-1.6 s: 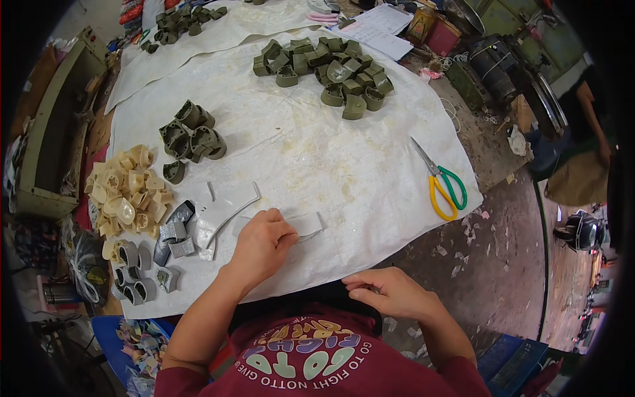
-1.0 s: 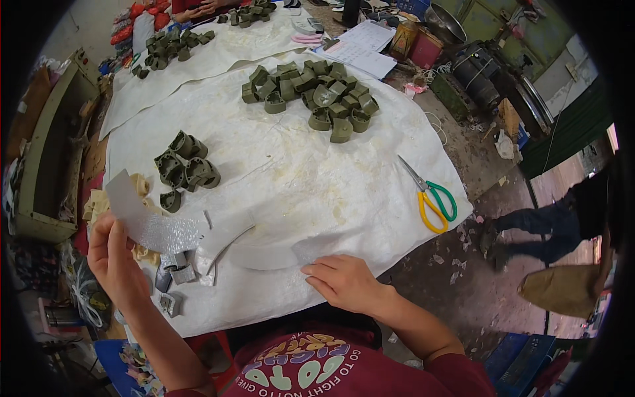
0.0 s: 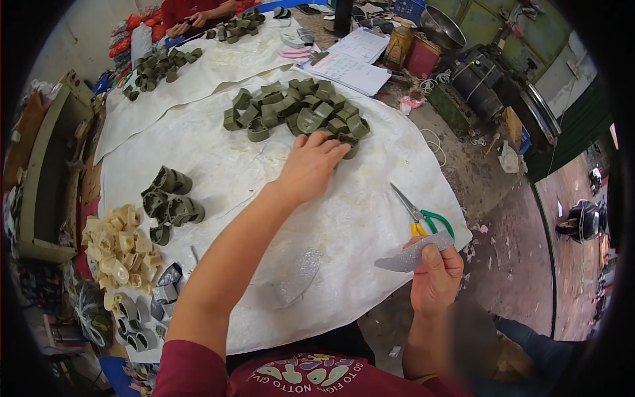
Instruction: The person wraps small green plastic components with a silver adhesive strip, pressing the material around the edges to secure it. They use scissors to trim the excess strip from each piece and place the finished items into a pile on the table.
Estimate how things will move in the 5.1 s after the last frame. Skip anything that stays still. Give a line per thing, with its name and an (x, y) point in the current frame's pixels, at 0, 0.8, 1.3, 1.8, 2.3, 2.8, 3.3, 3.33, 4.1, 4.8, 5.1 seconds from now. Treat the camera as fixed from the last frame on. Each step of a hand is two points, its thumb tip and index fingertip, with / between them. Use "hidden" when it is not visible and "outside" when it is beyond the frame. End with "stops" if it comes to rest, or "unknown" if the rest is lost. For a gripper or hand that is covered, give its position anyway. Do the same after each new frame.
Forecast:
green plastic component: (334, 159) (272, 220) (256, 273) (256, 283) (256, 286) (256, 283) (290, 305) (291, 306) (288, 292) (284, 294) (286, 302)
silver adhesive strip: (414, 254) (381, 291) (287, 291) (274, 305) (275, 304) (277, 261) (319, 268) (321, 268) (319, 271) (314, 272) (312, 283)
left hand: (329, 168)/(346, 148) (242, 215)/(263, 192) (246, 276)/(253, 255) (239, 288)/(247, 253) (238, 293)/(244, 253) (271, 297)/(240, 256) (301, 324)/(250, 269) (302, 324)/(249, 268) (298, 311)/(270, 279) (298, 307)/(279, 282) (301, 321)/(284, 294)
right hand: (429, 249)/(421, 239) (377, 280)/(374, 271) (304, 297)/(290, 270) (282, 302)/(272, 250) (286, 300)/(275, 249) (287, 326)/(278, 299) (316, 285)/(301, 278) (317, 285)/(301, 278) (309, 287)/(308, 262) (304, 292)/(301, 268) (308, 289)/(303, 257)

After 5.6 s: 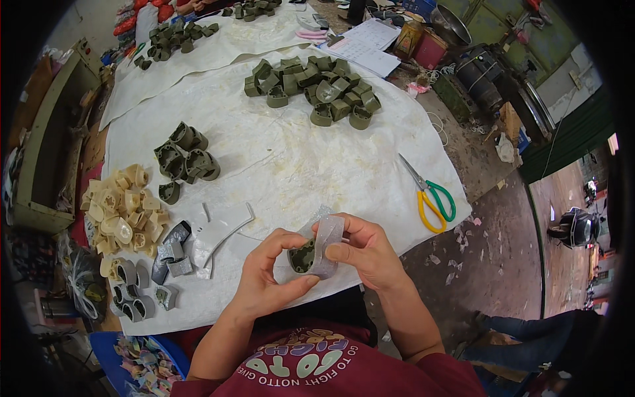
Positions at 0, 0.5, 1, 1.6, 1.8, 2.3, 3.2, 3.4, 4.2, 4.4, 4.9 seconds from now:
yellow and green scissors: (428, 193) (428, 193) (428, 193) (428, 193) (428, 193) (428, 193) (428, 193) (428, 193) (425, 193) (428, 194) (401, 292)
green plastic component: (304, 256) (299, 259) (302, 268) (302, 270) (302, 270) (301, 272) (303, 257) (304, 258) (336, 250) (331, 257) (338, 260)
silver adhesive strip: (326, 243) (323, 253) (325, 257) (326, 262) (327, 261) (320, 275) (319, 259) (320, 259) (339, 248) (333, 255) (340, 259)
left hand: (317, 281)/(309, 246) (318, 280)/(306, 252) (318, 289)/(311, 259) (316, 293)/(312, 265) (317, 291)/(313, 263) (312, 298)/(315, 266) (319, 281)/(310, 238) (319, 284)/(312, 236) (341, 266)/(345, 258) (336, 261)/(339, 261) (342, 267)/(345, 266)
right hand: (328, 249)/(320, 232) (325, 244)/(327, 232) (319, 261)/(316, 250) (327, 274)/(322, 262) (326, 271)/(330, 263) (330, 265)/(325, 264) (324, 271)/(325, 263) (321, 271)/(324, 266) (443, 221)/(444, 197) (444, 218)/(442, 194) (397, 317)/(401, 283)

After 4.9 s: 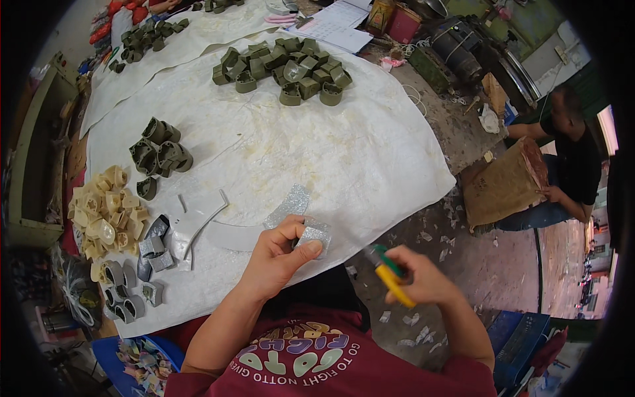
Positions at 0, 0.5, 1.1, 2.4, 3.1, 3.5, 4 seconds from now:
yellow and green scissors: (385, 270) (371, 276) (403, 253) (391, 164) stops
green plastic component: (314, 239) (317, 248) (328, 262) (280, 239) (286, 248) (259, 211) (272, 218)
silver adhesive strip: (316, 238) (322, 246) (332, 262) (280, 239) (282, 248) (262, 216) (268, 223)
left hand: (318, 247)/(321, 246) (331, 264)/(328, 265) (335, 274)/(338, 265) (283, 262)/(273, 219) (268, 248)/(278, 217) (265, 230)/(269, 203) (283, 245)/(259, 191)
right hand: (383, 297)/(385, 261) (379, 307)/(384, 270) (407, 267)/(411, 253) (290, 257)/(298, 245) (291, 237)/(285, 222) (283, 219)/(275, 196) (292, 198)/(262, 193)

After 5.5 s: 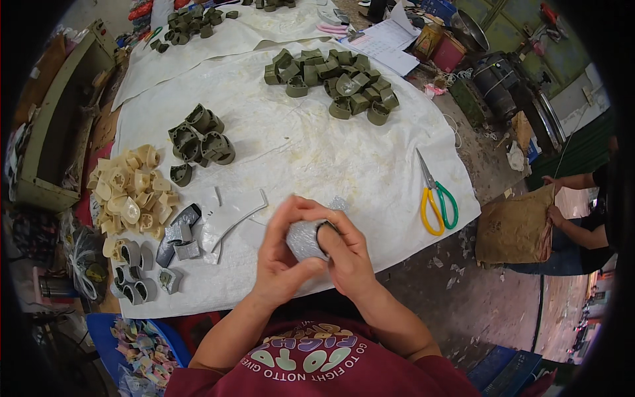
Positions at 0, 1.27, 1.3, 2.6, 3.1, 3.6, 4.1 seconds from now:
green plastic component: (310, 240) (312, 245) (311, 244) (317, 237) (318, 251) (301, 236) (276, 241)
silver adhesive strip: (305, 240) (304, 245) (304, 244) (318, 250) (320, 263) (305, 247) (274, 253)
left hand: (322, 264)/(285, 193) (317, 265)/(284, 189) (317, 267)/(285, 189) (293, 254)/(296, 193) (301, 255)/(305, 200) (292, 250)/(282, 194) (284, 220)/(287, 188)
right hand: (323, 233)/(304, 214) (312, 237)/(294, 221) (313, 235)/(294, 221) (309, 263)/(305, 208) (303, 276)/(293, 231) (309, 252)/(294, 214) (307, 225)/(292, 207)

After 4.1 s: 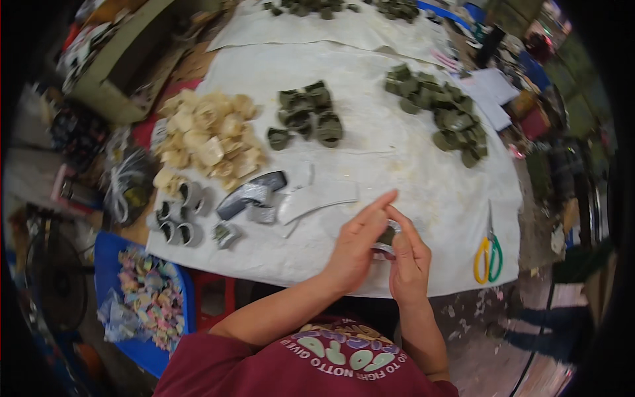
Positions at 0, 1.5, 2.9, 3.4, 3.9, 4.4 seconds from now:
green plastic component: (385, 239) (163, 213) stops
silver adhesive strip: (383, 249) (166, 215) stops
green plastic component: (446, 140) (446, 140) (444, 138) (402, 142) (364, 218) (366, 234)
silver adhesive strip: hidden (369, 244) (445, 269) (446, 264) (415, 257) (379, 255)
left hand: (385, 222)/(387, 193) (348, 240)/(358, 214) (446, 146)/(441, 123) (396, 137)/(406, 130) (359, 219)/(368, 195) (351, 219)/(371, 206)
right hand: (398, 233)/(388, 212) (408, 249)/(403, 236) (450, 268)/(450, 264) (455, 263)/(456, 255) (424, 249)/(422, 235) (388, 255)/(394, 214)

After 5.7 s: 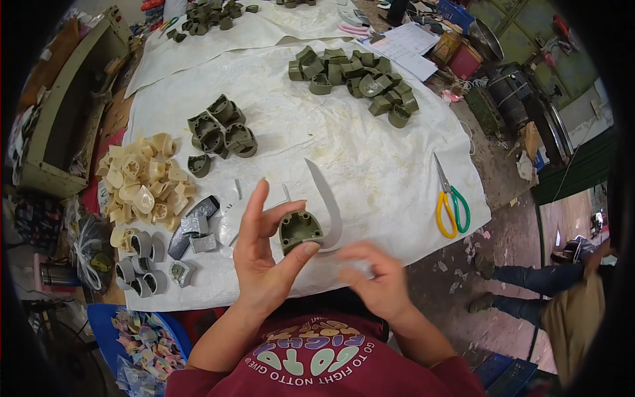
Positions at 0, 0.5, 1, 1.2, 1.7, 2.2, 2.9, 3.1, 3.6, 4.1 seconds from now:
yellow and green scissors: (449, 196) (449, 196) (447, 194) (453, 199) (270, 265) (222, 268) stops
green plastic component: (300, 231) (344, 264) (289, 245) (260, 240) (211, 252) (267, 268) (287, 261) (282, 247) (283, 262) (272, 246)
silver adhesive strip: (330, 205) (376, 218) (318, 218) (284, 220) (237, 219) (286, 232) (306, 222) (317, 222) (309, 228) (307, 228)
left hand: (317, 248)/(265, 182) (353, 286)/(330, 212) (304, 266)/(271, 196) (272, 257)/(236, 192) (224, 272)/(184, 208) (279, 289)/(247, 228) (302, 291)/(266, 220) (296, 276)/(258, 227) (294, 289)/(273, 247) (294, 270)/(270, 239)
right hand: (343, 273)/(344, 241) (366, 245)/(354, 239) (450, 216)/(458, 203) (454, 222)/(464, 200) (298, 279)/(282, 253) (310, 258)/(271, 250) (308, 236)/(296, 227) (302, 236)/(299, 223) (303, 237)/(294, 222) (293, 246)/(294, 226)

